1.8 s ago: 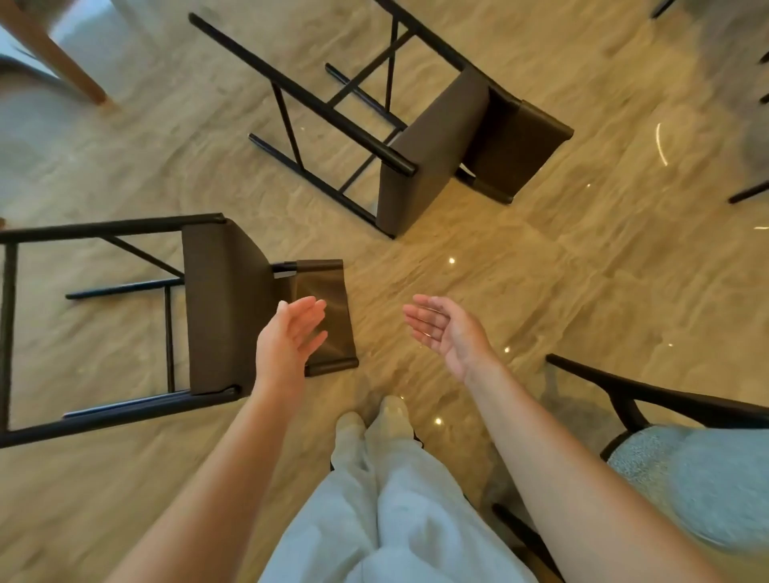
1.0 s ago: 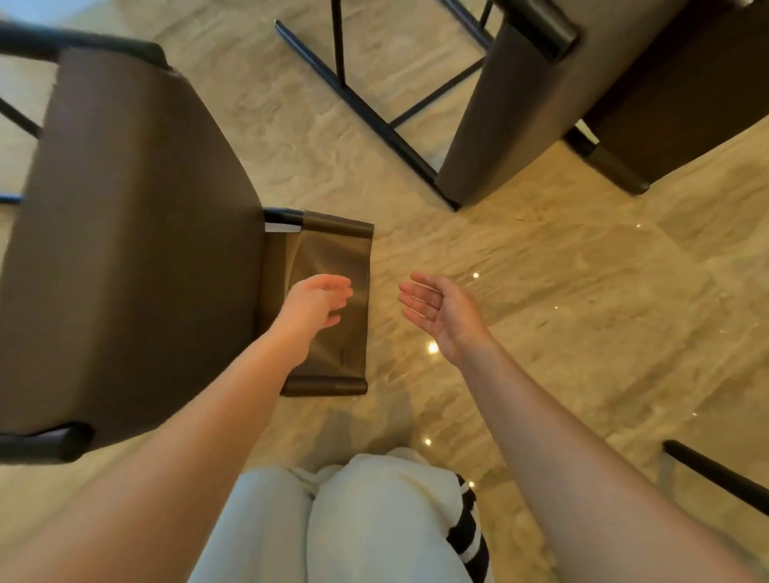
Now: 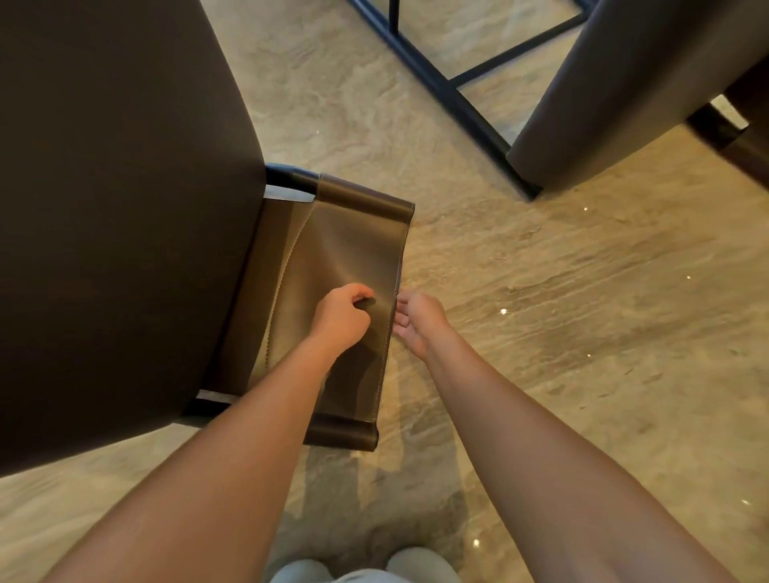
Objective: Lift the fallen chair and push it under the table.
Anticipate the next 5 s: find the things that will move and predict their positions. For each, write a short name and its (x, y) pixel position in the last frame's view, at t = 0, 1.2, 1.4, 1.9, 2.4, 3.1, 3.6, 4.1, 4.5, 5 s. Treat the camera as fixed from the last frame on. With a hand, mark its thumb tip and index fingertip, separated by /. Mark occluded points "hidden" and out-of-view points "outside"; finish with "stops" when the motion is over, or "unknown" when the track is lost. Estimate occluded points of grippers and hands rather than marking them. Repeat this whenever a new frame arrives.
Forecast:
brown leather bar chair with black legs: (162, 258) (90, 235) outside outside hidden hidden hidden hidden hidden hidden
left hand: (356, 317)/(372, 292) (369, 324)/(344, 244) (310, 309)/(260, 204) unknown
right hand: (396, 305)/(383, 295) (390, 265)/(366, 266) (329, 224)/(295, 231) unknown

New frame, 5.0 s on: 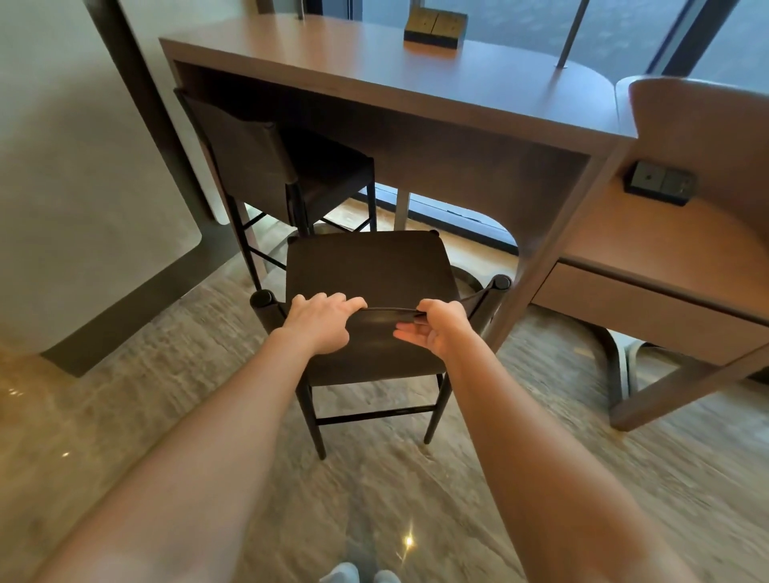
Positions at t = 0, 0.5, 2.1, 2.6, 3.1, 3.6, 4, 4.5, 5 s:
brown leather bar chair with black legs: (373, 307) (373, 302) (378, 286) (372, 271) (362, 243) (369, 222) (366, 218) (377, 210) (413, 170)
left hand: (335, 323)/(363, 300) (360, 317)/(363, 299) (343, 288)/(331, 288) (343, 248)/(331, 254) (339, 218)/(330, 224) (336, 200)/(336, 193) (348, 210)/(344, 198) (353, 191)/(351, 177) (392, 142)/(393, 136)
right hand: (414, 310)/(419, 308) (412, 303)/(414, 301) (422, 285)/(427, 276) (415, 256)/(420, 246) (413, 221)/(417, 213) (408, 202)/(412, 195) (410, 206)/(417, 196) (426, 192)/(432, 182) (460, 151)/(468, 143)

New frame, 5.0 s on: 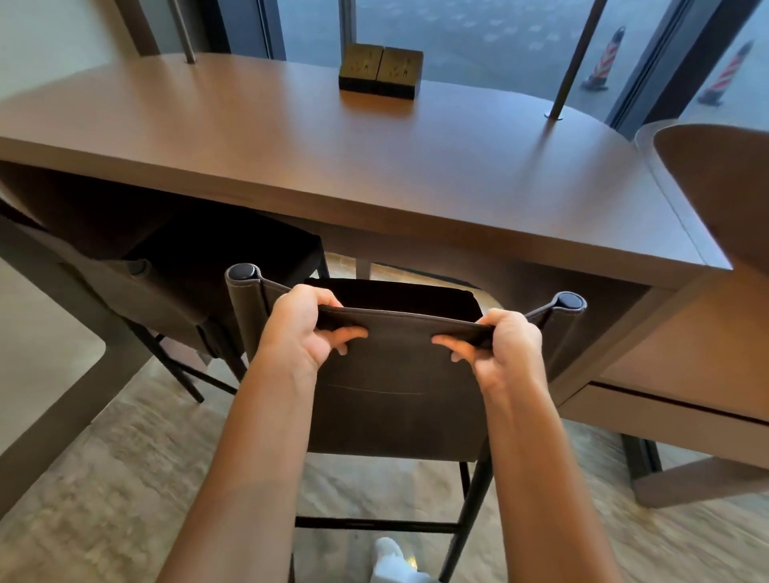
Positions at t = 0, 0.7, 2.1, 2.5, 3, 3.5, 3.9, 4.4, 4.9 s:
brown leather bar chair with black legs: (390, 379) (403, 305) (374, 307) (381, 313) (361, 313) (361, 313) (361, 313) (361, 313) hidden
left hand: (346, 317)/(347, 310) (350, 272)/(354, 262) (345, 277)/(344, 273) (344, 263)/(340, 266) (344, 278)/(347, 287) (369, 345)/(384, 355) (462, 483)/(476, 503) outside unknown
right hand: (466, 328)/(478, 314) (445, 298)/(453, 290) (430, 308)/(431, 304) (431, 297)/(435, 309) (456, 317)/(446, 326) (479, 451)/(460, 434) outside unknown

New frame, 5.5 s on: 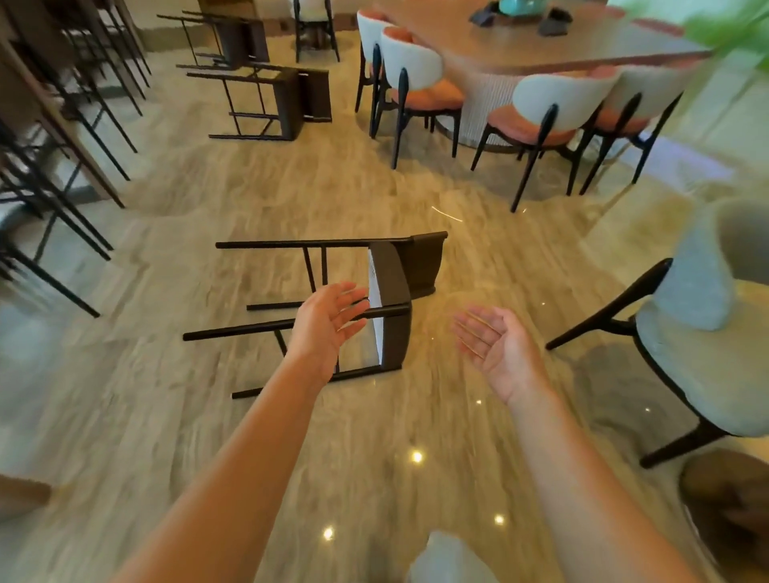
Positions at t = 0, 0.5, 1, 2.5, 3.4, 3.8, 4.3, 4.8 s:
left hand: (341, 284)/(356, 284) (445, 202)/(453, 205) (466, 156)/(471, 159) (425, 101)/(428, 100) (457, 129)/(451, 130) (480, 159)/(474, 159) (461, 229)/(455, 226) (443, 272)/(434, 270)
right hand: (492, 307)/(466, 307) (556, 218)/(533, 221) (551, 167)/(534, 170) (463, 91)/(455, 94) (439, 117)/(439, 120) (454, 142)/(455, 149) (444, 210)/(442, 218) (439, 258)/(432, 263)

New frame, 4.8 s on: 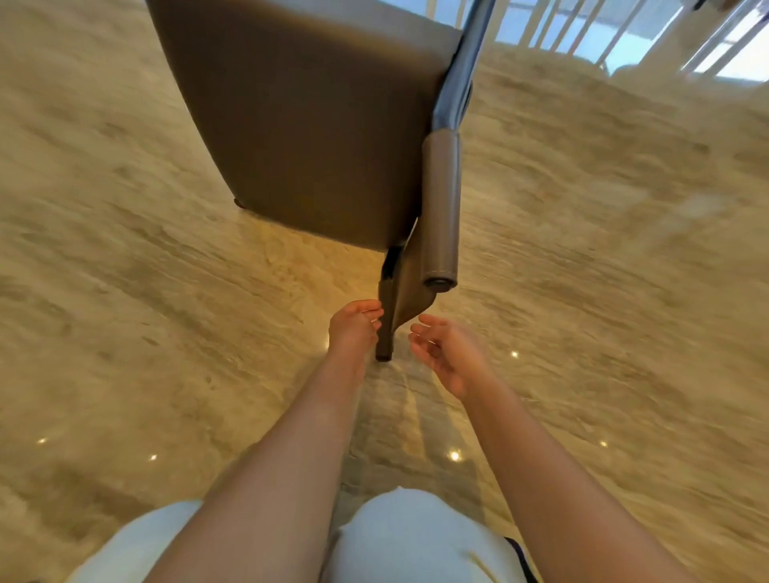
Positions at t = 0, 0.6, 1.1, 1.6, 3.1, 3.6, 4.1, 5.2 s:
brown leather bar chair with black legs: (330, 120) (335, 133) (334, 124) (301, 95) hidden hidden hidden hidden
left hand: (365, 328)/(380, 306) (386, 340)/(392, 329) (394, 334)/(394, 319) (366, 311)/(365, 306) unknown
right hand: (419, 339)/(417, 322) (386, 302)/(387, 301) (399, 310)/(394, 309) (373, 288)/(363, 295) unknown

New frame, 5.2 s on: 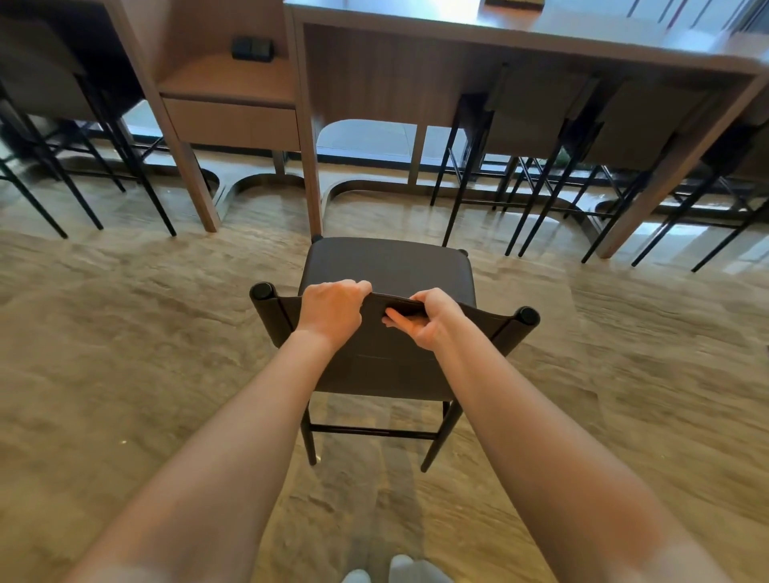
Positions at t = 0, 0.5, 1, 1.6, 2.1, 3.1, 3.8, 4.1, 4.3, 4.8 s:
brown leather bar chair with black legs: (387, 325) (384, 342) (382, 349) (384, 340) (382, 317) (403, 214) (397, 167) (396, 153) (399, 146) (408, 125)
left hand: (351, 292)/(362, 294) (352, 320)/(364, 315) (346, 305)/(368, 331) (354, 295)/(347, 313) (361, 289)/(362, 285) (373, 158)/(371, 171) (380, 114)/(378, 130) (382, 103)/(381, 120) (383, 99)/(380, 117) (386, 85)/(385, 101)
right hand: (400, 305)/(399, 304) (401, 320)/(399, 328) (419, 310)/(417, 336) (422, 311)/(427, 318) (419, 298)/(421, 288) (421, 169)/(425, 161) (424, 121)/(426, 129) (425, 111)/(427, 119) (424, 108)/(428, 113) (429, 94)/(431, 101)

